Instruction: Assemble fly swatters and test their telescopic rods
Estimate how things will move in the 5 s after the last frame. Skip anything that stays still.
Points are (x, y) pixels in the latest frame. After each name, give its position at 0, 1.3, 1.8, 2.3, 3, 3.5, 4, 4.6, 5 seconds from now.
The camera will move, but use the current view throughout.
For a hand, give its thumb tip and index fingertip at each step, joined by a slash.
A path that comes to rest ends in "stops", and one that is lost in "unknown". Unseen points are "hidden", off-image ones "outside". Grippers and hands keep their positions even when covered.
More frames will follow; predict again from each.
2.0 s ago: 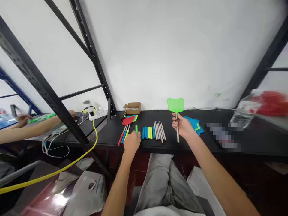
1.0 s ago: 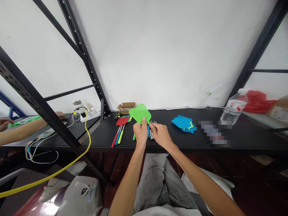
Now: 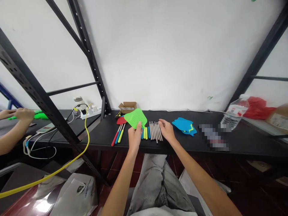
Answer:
green swatter head: (135, 118) (180, 121) (183, 123) (183, 123) (183, 123) (183, 123) (183, 123) (183, 123) hidden
yellow swatter head: hidden (129, 115) (161, 107) (173, 103) (157, 113) (143, 119) (126, 117) (144, 123) (180, 120)
yellow handle grip: (121, 136) (126, 131) (157, 130) (133, 130) (134, 130) (130, 133) stops
metal telescopic rod: (124, 127) (127, 125) (159, 120) (179, 124) (168, 139) (160, 149) hidden hidden hidden
left hand: (141, 123)/(140, 132) (126, 133)/(123, 137) (158, 132)/(158, 133) (136, 134)/(136, 136) (135, 133)/(133, 133) (147, 122)/(146, 130) (131, 119)/(131, 124) (148, 127)/(148, 135) (125, 135)/(121, 136)
right hand: (159, 122)/(158, 120) (179, 120)/(177, 120) (157, 118)/(154, 122) (176, 115)/(175, 115) (161, 122)/(159, 127) (149, 130)/(149, 137) unknown

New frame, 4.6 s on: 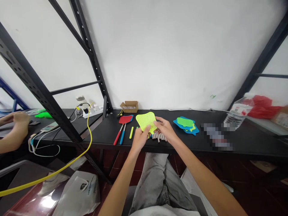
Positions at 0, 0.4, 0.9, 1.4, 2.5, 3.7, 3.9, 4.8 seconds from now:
yellow swatter head: (146, 122) (183, 119) (180, 120) (186, 118) stops
blue swatter head: (131, 117) (131, 117) (128, 112) (149, 100) (163, 102) (130, 108) (134, 114) (182, 119)
blue handle grip: (122, 137) (123, 134) (125, 131) (157, 127) (134, 129) (135, 133) stops
red handle grip: (117, 138) (117, 138) (117, 138) (117, 138) (117, 138) (117, 138) (117, 138) (127, 131)
metal telescopic rod: (125, 127) (125, 127) (126, 123) (153, 117) (173, 126) (174, 143) (170, 135) (166, 131)
metal telescopic rod: (122, 127) (122, 127) (122, 127) (122, 127) (122, 127) (122, 127) (122, 127) (130, 123)
left hand: (150, 126)/(151, 134) (127, 134)/(123, 135) (126, 133)/(124, 137) (159, 133)/(156, 133) (138, 130)/(133, 130) (137, 112)/(140, 116) (141, 118)/(145, 121) (136, 129)/(135, 129)
right hand: (155, 121)/(153, 118) (187, 117)/(187, 114) (183, 119)/(182, 117) (158, 118)/(154, 121) (170, 116)/(167, 115) (166, 124)/(164, 128) (165, 121)/(164, 121) (187, 119)/(186, 116)

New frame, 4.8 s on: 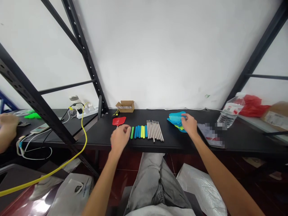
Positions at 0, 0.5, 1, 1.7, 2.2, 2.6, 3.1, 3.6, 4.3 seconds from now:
blue swatter head: (177, 118) (178, 121) (186, 120) stops
red swatter head: (119, 121) (134, 111) (163, 107) (168, 93) (160, 105) (143, 117) (168, 111) (169, 117) (169, 117)
red handle grip: (121, 133) (125, 129) (158, 126) (141, 135) (127, 129) (126, 133) stops
metal telescopic rod: (124, 124) (128, 122) (160, 120) (166, 117) (167, 132) (162, 147) (187, 141) (178, 136) (163, 127)
left hand: (131, 129)/(130, 129) (127, 130)/(123, 132) (160, 128)/(160, 136) (140, 136)/(144, 142) (126, 131)/(126, 134) (149, 121)/(150, 127) (175, 116)/(174, 121) (153, 122)/(151, 121) (160, 139)/(158, 129)
right hand: (182, 118)/(181, 116) (175, 119)/(174, 118) (159, 118)/(159, 122) (166, 105)/(165, 107) (161, 116)/(160, 120) (149, 128)/(152, 136) (182, 124)/(179, 127) (170, 128)/(168, 121) (167, 115)/(170, 113)

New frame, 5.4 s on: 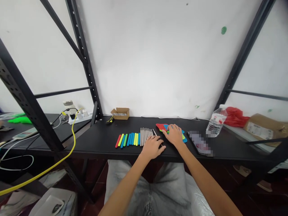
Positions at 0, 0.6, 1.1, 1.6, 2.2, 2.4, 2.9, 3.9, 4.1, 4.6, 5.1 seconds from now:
red handle grip: (118, 141) (118, 141) (118, 141) (118, 141) (118, 141) (118, 141) (118, 141) (122, 138) (116, 139) (116, 139) (102, 142)
left hand: (165, 146)/(164, 142) (164, 146)/(163, 143) (159, 144)/(160, 142) (141, 147)/(138, 133) (142, 142)/(140, 132) (141, 141)/(140, 132) (144, 141)/(145, 133) (141, 141)/(141, 132) (142, 140)/(142, 132) (142, 141)/(141, 132) (127, 134)/(125, 126)
right hand: (164, 129)/(168, 130) (165, 130)/(167, 128) (163, 130)/(161, 128) (153, 141)/(150, 132) (150, 145)/(147, 135) (150, 143)/(148, 134) stops

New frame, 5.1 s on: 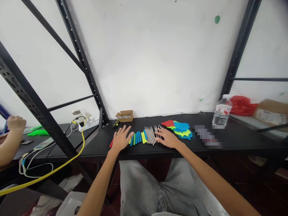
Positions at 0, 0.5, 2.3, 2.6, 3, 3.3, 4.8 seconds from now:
red handle grip: (111, 144) (124, 136) (127, 139) stops

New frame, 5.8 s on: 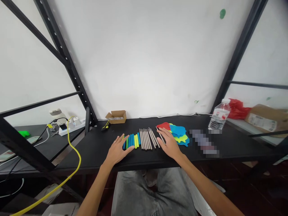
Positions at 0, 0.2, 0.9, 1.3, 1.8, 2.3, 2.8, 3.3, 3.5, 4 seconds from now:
red handle grip: hidden hidden hidden hidden (120, 142) (121, 142) (120, 143) (143, 130) (143, 130) (148, 132)
metal telescopic rod: (161, 136) (162, 136) (162, 136) (162, 136) (161, 135) (157, 135) (156, 126) stops
smartphone: (204, 142) (204, 142) (206, 135) (210, 136) stops
left hand: (132, 148)/(129, 136) (136, 145)/(133, 137) (127, 140)/(127, 136) (131, 142)/(130, 137) (122, 141)/(120, 139) (123, 142)/(120, 144) (119, 146)/(117, 146) (141, 130)/(143, 128) (141, 131)/(143, 130) (145, 134)/(148, 131)
right hand: (159, 138)/(157, 130) (183, 143)/(187, 131) (200, 139)/(206, 130) (170, 134)/(169, 126) (164, 134)/(165, 135) (157, 135)/(161, 141) (153, 126)/(154, 127) (155, 123)/(155, 124) stops

